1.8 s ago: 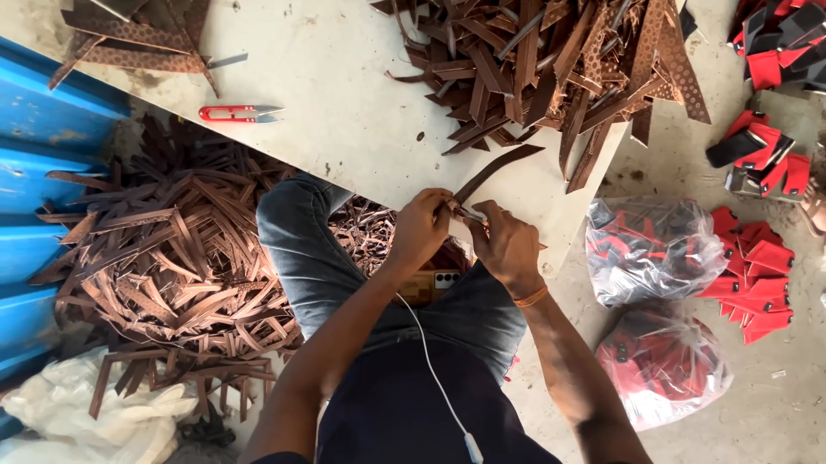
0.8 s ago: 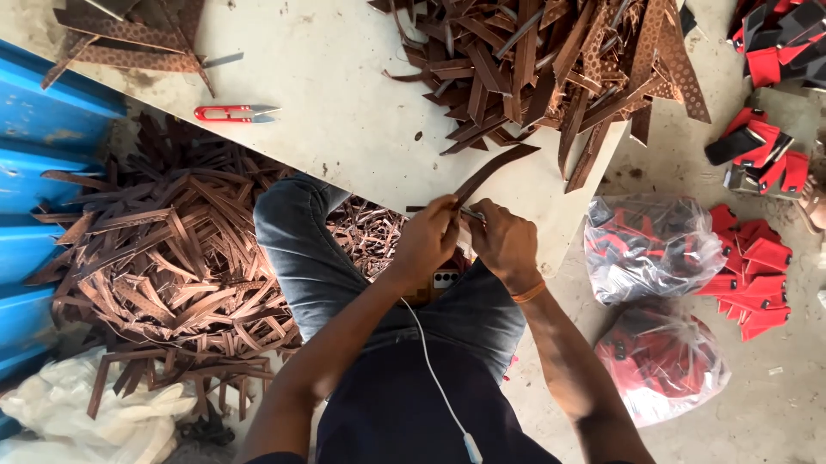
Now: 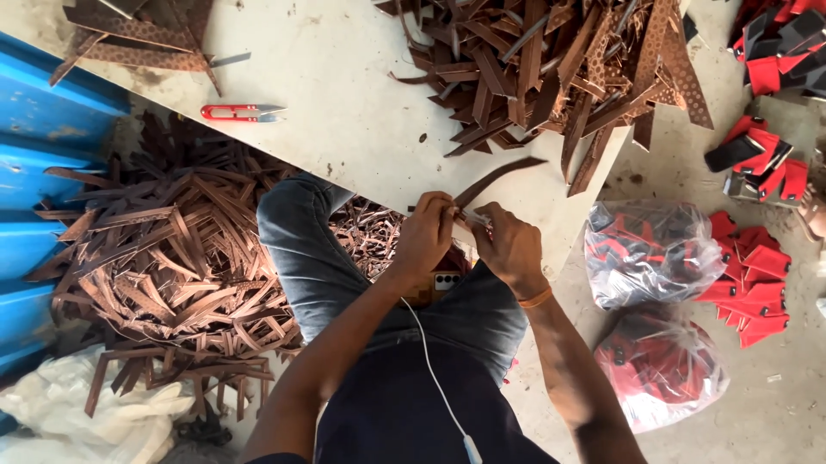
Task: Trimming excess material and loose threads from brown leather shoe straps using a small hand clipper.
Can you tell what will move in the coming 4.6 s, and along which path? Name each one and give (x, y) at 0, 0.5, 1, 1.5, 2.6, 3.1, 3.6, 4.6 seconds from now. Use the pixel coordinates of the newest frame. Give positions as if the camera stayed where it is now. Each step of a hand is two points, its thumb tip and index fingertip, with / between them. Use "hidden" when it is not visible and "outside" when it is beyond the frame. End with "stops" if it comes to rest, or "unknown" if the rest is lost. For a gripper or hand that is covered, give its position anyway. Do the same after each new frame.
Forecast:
small metal hand clipper: (478, 219) (472, 219) (467, 214) (466, 212) (466, 212) (470, 217) (438, 264) (645, 175)
brown V-shaped leather strap: (481, 184) (478, 181) (478, 179) (479, 178) (478, 179) (479, 184) (418, 214) hidden
thin leather offcut strip: hidden hidden hidden hidden (444, 206) (392, 196) hidden hidden
left hand: (450, 212)/(448, 209) (441, 201)/(443, 199) (442, 207)/(444, 201) (450, 219)/(444, 206) (440, 207)/(437, 200) (395, 194)/(406, 194) (389, 227)/(410, 244) (364, 245)/(375, 245)
right hand: (472, 220)/(481, 214) (475, 221)/(480, 219) (465, 214)/(475, 214) (461, 211)/(475, 208) (461, 214)/(475, 204) (461, 221)/(479, 210) (440, 280)/(432, 248) (695, 138)/(693, 132)

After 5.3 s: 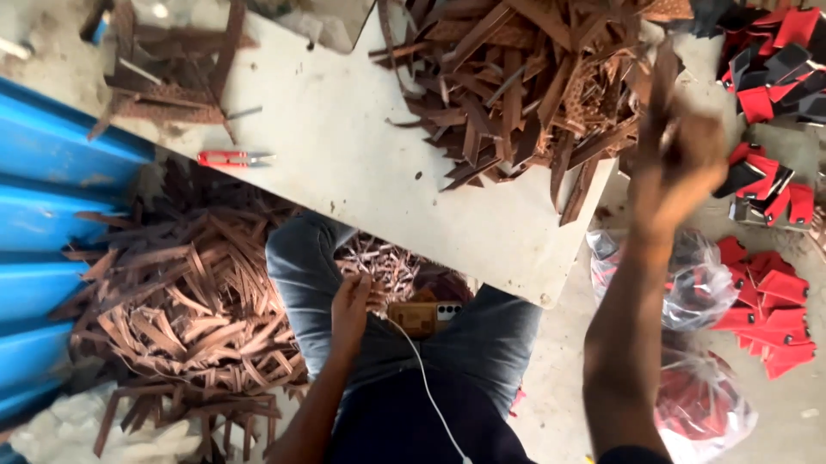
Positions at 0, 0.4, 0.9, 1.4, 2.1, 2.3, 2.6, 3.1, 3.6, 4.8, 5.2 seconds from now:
small metal hand clipper: (553, 254) (498, 284) (499, 252) (499, 254) (497, 243) (503, 248) (486, 260) (475, 253) stops
brown V-shaped leather strap: (658, 110) (467, 223) (464, 221) (463, 225) (463, 226) (464, 222) (465, 225) (468, 225) (468, 229) stops
left hand: (365, 282)/(373, 284) (430, 240)/(438, 233) (449, 249)/(452, 237) (457, 259)/(461, 238) (458, 253)/(460, 230) (461, 253)/(453, 230) (454, 252)/(453, 236) (455, 245)/(453, 246) stops
right hand: (655, 109)/(661, 108) (492, 278)/(487, 263) (488, 246)/(496, 241) (491, 253)/(491, 265) (476, 241)/(478, 257) (484, 244)/(484, 257) (463, 256)/(468, 259) (469, 255)/(482, 248) (469, 255)/(483, 252) stops

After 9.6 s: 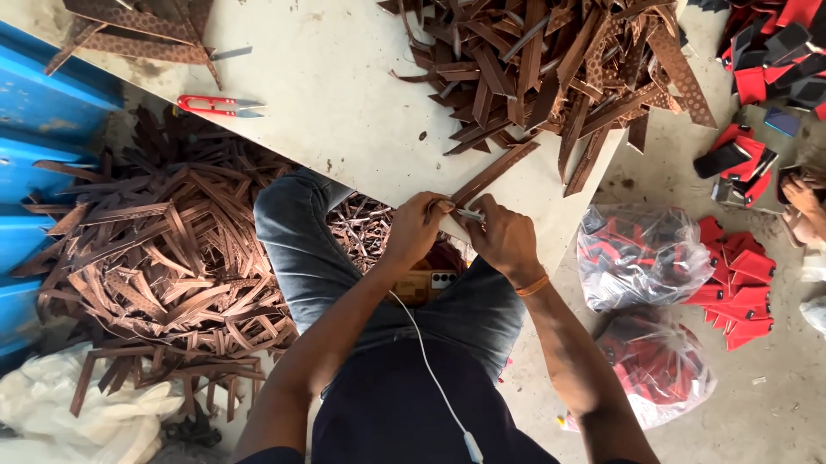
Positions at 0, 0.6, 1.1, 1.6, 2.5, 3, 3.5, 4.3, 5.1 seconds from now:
small metal hand clipper: (471, 215) (468, 213) (470, 209) (466, 210) (458, 212) (457, 208) (456, 207) (443, 206) (439, 204)
brown V-shaped leather strap: (470, 192) (466, 190) (467, 189) (464, 189) (465, 191) (463, 188) (463, 189) (452, 188) (449, 187)
left hand: (442, 203)/(445, 201) (443, 206)/(443, 204) (437, 199)/(436, 202) (434, 201)/(434, 204) (437, 199)/(432, 198) (424, 190)/(428, 195) (423, 192)/(431, 199) (411, 191)/(408, 193) (409, 192)/(412, 194)
right hand: (468, 218)/(479, 207) (464, 214)/(476, 208) (463, 208)/(477, 202) (464, 214)/(472, 203) (459, 216)/(463, 203) (450, 211)/(466, 198) (454, 215)/(465, 201) (435, 208)/(450, 198) (434, 209)/(447, 200)

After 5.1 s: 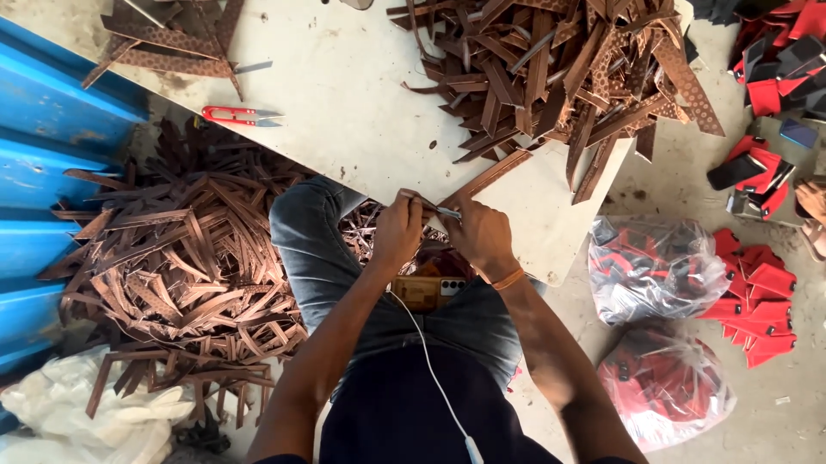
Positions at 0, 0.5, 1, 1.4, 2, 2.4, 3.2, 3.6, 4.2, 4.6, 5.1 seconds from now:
small metal hand clipper: (449, 213) (453, 216) (463, 232) (507, 242) (644, 173) (624, 166) (584, 282) (579, 330) (587, 296) (537, 303) (526, 306)
brown V-shaped leather strap: (460, 196) (452, 194) (453, 196) (330, 214) hidden hidden hidden hidden hidden hidden hidden
brown V-shaped leather strap: (595, 168) (595, 168) (595, 168) (595, 168) (595, 168) (602, 175) (592, 240) (600, 308) (468, 230) (436, 204) (450, 193)
thin leather offcut strip: (417, 198) (376, 233) hidden hidden hidden hidden hidden hidden hidden hidden hidden
left hand: (420, 200)/(423, 202) (383, 228)/(398, 228) (388, 229)/(396, 236) (321, 238)/(329, 241) (370, 251)/(373, 248) (379, 253)/(381, 247) (382, 249)/(380, 244) (381, 252)/(378, 248) (445, 230)/(446, 225) (407, 190)/(418, 187) (438, 191)/(435, 183)
right hand: (444, 217)/(457, 208) (446, 220)/(461, 210) (459, 235)/(473, 217) (480, 248)/(498, 223) (642, 169)/(640, 168) (606, 162)/(615, 160) (573, 279)/(566, 269) (565, 325)/(562, 314) (576, 290)/(583, 263) (516, 298)/(520, 278) (519, 293)/(525, 275)

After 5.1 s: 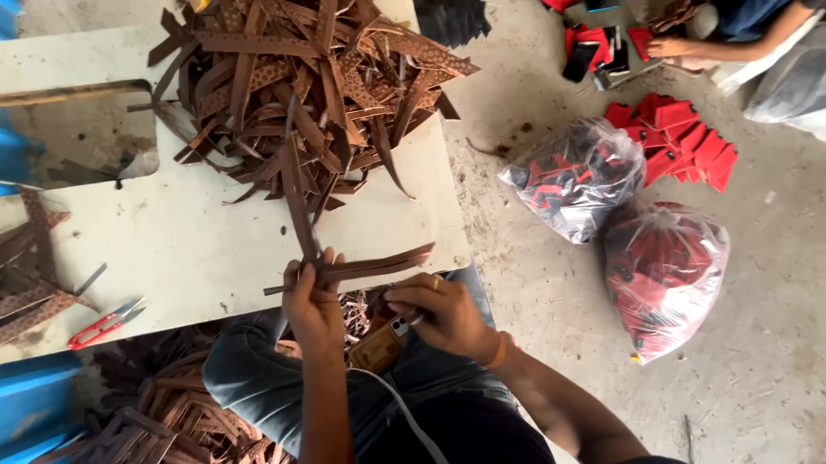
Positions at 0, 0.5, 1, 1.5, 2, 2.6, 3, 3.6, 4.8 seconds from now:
small metal hand clipper: (413, 313) (393, 252) (386, 254) (396, 267) (379, 229) (400, 239) (370, 255) stops
brown V-shaped leather strap: (316, 262) (332, 235) (327, 233) (338, 239) (343, 234) (344, 234) (348, 237) stops
left hand: (305, 268)/(300, 263) (293, 276)/(282, 267) (331, 245)/(327, 239) (351, 253)/(339, 246) (356, 256)/(345, 247) (350, 246)/(349, 246) (355, 252)/(353, 254) (367, 266)/(362, 252) (361, 268)/(356, 259)
right hand: (402, 307)/(392, 291) (383, 257)/(377, 246) (378, 258)/(371, 247) (382, 266)/(382, 257) (363, 232)/(374, 231) (384, 248)/(389, 226) (373, 258)/(365, 240) (374, 259)/(376, 254) (374, 259)/(375, 256)

